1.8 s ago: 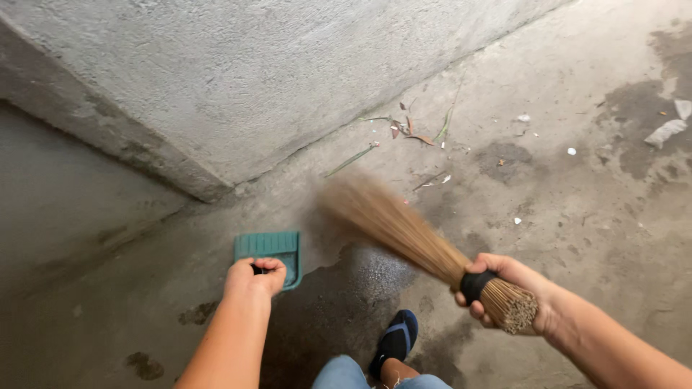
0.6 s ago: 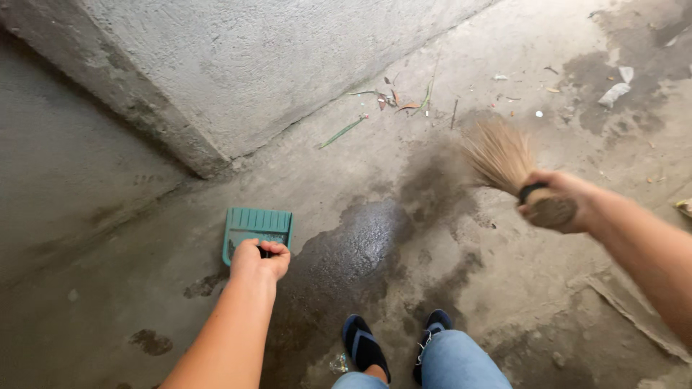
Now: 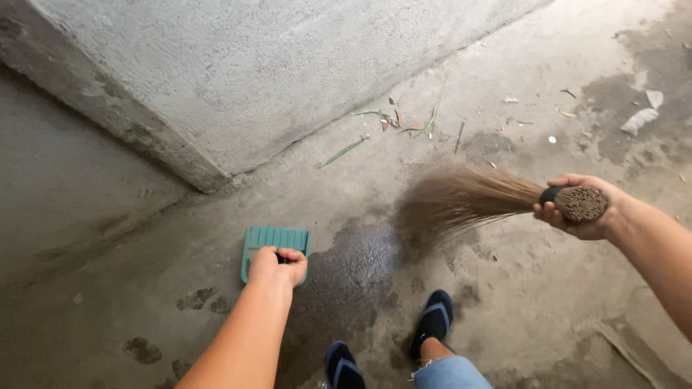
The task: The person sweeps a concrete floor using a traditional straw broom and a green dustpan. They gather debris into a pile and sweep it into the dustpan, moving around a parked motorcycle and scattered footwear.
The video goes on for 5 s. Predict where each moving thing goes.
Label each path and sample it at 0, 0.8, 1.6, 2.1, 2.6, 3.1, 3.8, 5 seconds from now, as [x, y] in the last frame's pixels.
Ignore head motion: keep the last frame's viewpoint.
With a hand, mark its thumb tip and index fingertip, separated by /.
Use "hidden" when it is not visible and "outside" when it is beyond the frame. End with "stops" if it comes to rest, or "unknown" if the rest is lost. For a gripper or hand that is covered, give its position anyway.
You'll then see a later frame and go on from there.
straw broom: [508, 200] [468, 152] [450, 132] [313, 123] [441, 110] [574, 73] [538, 59] [541, 95]
green long-handled dustpan: [276, 253] [229, 208] [217, 214] [220, 189] [240, 154] [317, 132] [299, 141] [355, 115]
left hand: [276, 251]/[274, 251] [232, 210]/[233, 213] [222, 215]/[221, 214] [220, 190]/[222, 188] [246, 161]/[247, 161] [311, 140]/[312, 140] [307, 142]/[309, 140] [357, 124]/[359, 126]
right hand: [542, 186]/[527, 206] [500, 143]/[484, 161] [471, 129]/[457, 146] [337, 109]/[333, 130] [458, 122]/[446, 138] [612, 62]/[592, 89] [558, 51]/[546, 70] [577, 87]/[562, 110]

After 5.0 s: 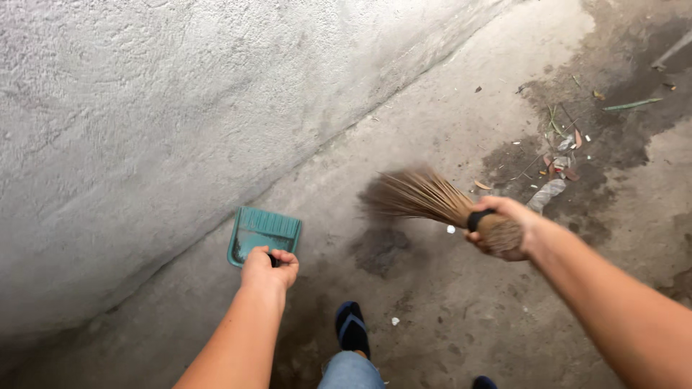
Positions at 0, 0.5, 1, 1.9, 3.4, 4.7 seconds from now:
straw broom: [446, 207] [363, 323] [517, 218] [568, 205] [594, 121] [444, 70]
green long-handled dustpan: [265, 238] [229, 269] [229, 366] [337, 237] [347, 187] [264, 164]
left hand: [268, 247]/[270, 250] [223, 270]/[225, 271] [220, 349]/[219, 351] [338, 250]/[341, 253] [338, 197]/[340, 201] [270, 171]/[270, 172]
right hand: [477, 203]/[469, 222] [399, 330]/[394, 350] [550, 208]/[538, 225] [595, 226]/[582, 239] [604, 126]/[579, 143] [497, 39]/[471, 62]

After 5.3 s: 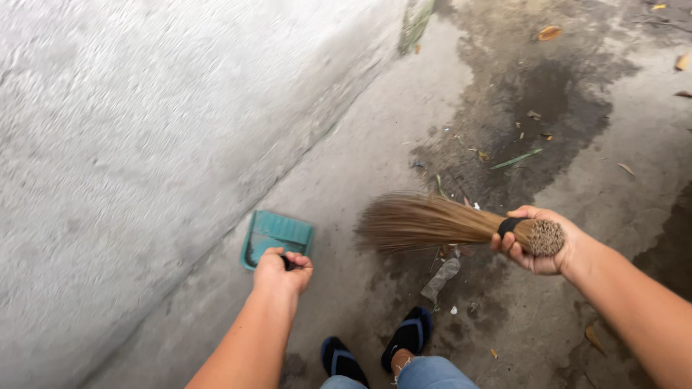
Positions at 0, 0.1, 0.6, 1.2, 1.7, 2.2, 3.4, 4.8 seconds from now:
straw broom: [460, 225] [503, 209] [602, 170] [584, 270] outside [500, 332] [422, 289] [508, 323]
green long-handled dustpan: [277, 242] [311, 221] [447, 134] [557, 135] [569, 212] [548, 216] [553, 105] [565, 118]
left hand: [282, 248]/[282, 254] [315, 229]/[315, 234] [443, 134]/[443, 133] [552, 153]/[546, 152] [546, 203]/[541, 198] [531, 213]/[527, 207] [536, 101]/[531, 99] [553, 128]/[551, 124]
right hand: [512, 213]/[486, 232] [535, 206]/[515, 224] [635, 204]/[609, 210] [552, 300]/[538, 312] outside [461, 342]/[446, 340] [421, 264]/[410, 259] [478, 331]/[465, 335]

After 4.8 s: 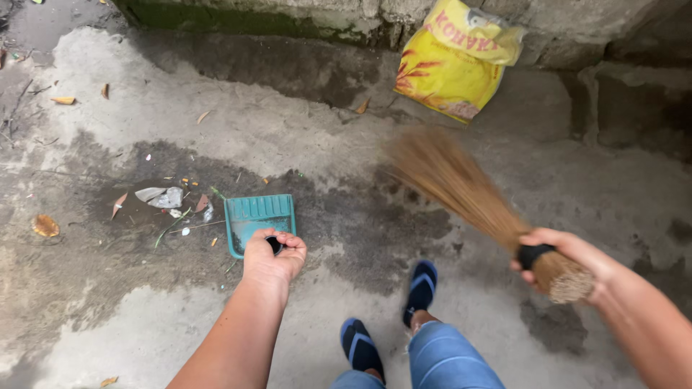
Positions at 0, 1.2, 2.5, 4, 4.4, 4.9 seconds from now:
straw broom: [492, 214] [474, 143] [383, 73] [426, 80] [441, 80] [463, 71]
green long-handled dustpan: [261, 225] [358, 144] [307, 23] [387, 30] [392, 21] [393, 32]
yellow printed sack: [456, 61] [456, 61] [454, 64] [588, 86] [593, 98] [593, 98]
left hand: [273, 231]/[271, 235] [356, 148]/[370, 154] [385, 58]/[390, 64] [434, 67]/[435, 78] [446, 63]/[447, 75] [429, 65]/[438, 77]
right hand: [526, 240]/[524, 243] [457, 143]/[459, 157] [489, 84]/[492, 75] [623, 98]/[633, 75] [508, 64]/[493, 97] [471, 73]/[478, 88]

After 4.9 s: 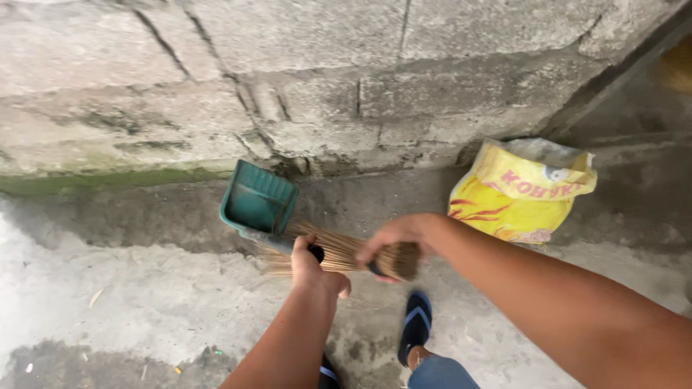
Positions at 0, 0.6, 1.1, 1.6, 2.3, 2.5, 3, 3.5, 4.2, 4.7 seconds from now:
straw broom: [348, 255] [419, 292] [431, 286] [462, 254] [447, 248] [388, 221] [333, 253] [177, 273] [130, 306] [153, 264]
green long-handled dustpan: [259, 201] [220, 253] [198, 256] [228, 249] [201, 253] [204, 252] [119, 281] [64, 332] [67, 352] [65, 342]
left hand: [312, 234]/[330, 237] [227, 279]/[231, 281] [217, 280]/[216, 291] [232, 265]/[231, 277] [205, 271]/[205, 281] [205, 268]/[203, 280] [131, 297]/[127, 309] [85, 334]/[81, 348] [75, 350]/[78, 356] [66, 360]/[68, 367]
right hand: [358, 259]/[371, 274] [413, 327]/[417, 341] [438, 317]/[444, 329] [480, 265]/[484, 277] [451, 257]/[458, 269] [370, 230]/[378, 235] [344, 274]/[351, 291] [210, 301]/[222, 307] [150, 300]/[174, 309] [123, 276]/[140, 278]

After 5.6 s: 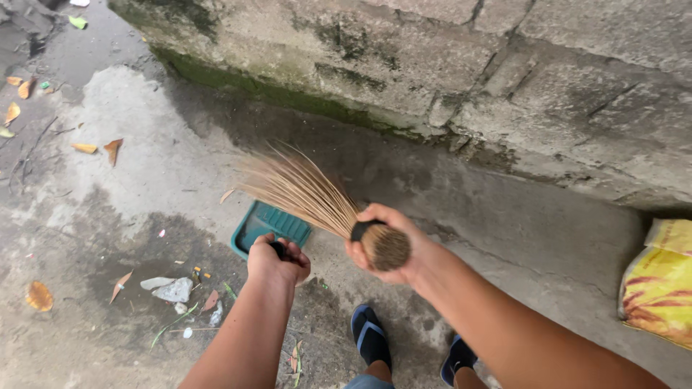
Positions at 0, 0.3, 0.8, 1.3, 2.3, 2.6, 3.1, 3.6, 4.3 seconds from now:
straw broom: [330, 214] [449, 241] [277, 175] [343, 235] [625, 350] [617, 362] [487, 363] [413, 337] [267, 280]
green long-handled dustpan: [270, 231] [280, 231] [262, 243] [256, 242] [451, 257] [462, 279] [274, 348] [215, 353] [199, 342]
left hand: [271, 237]/[278, 244] [274, 234]/[282, 240] [270, 245]/[281, 252] [276, 238]/[284, 244] [446, 288]/[450, 287] [428, 326]/[434, 335] [294, 371]/[299, 381] [230, 370]/[232, 379] [218, 341]/[218, 351]
right hand: [356, 217]/[355, 238] [464, 250]/[460, 263] [293, 176]/[297, 190] [385, 264]/[386, 275] outside/[638, 388] [631, 384]/[618, 385] [448, 348]/[444, 349] [434, 371]/[428, 361] [297, 276]/[290, 291]

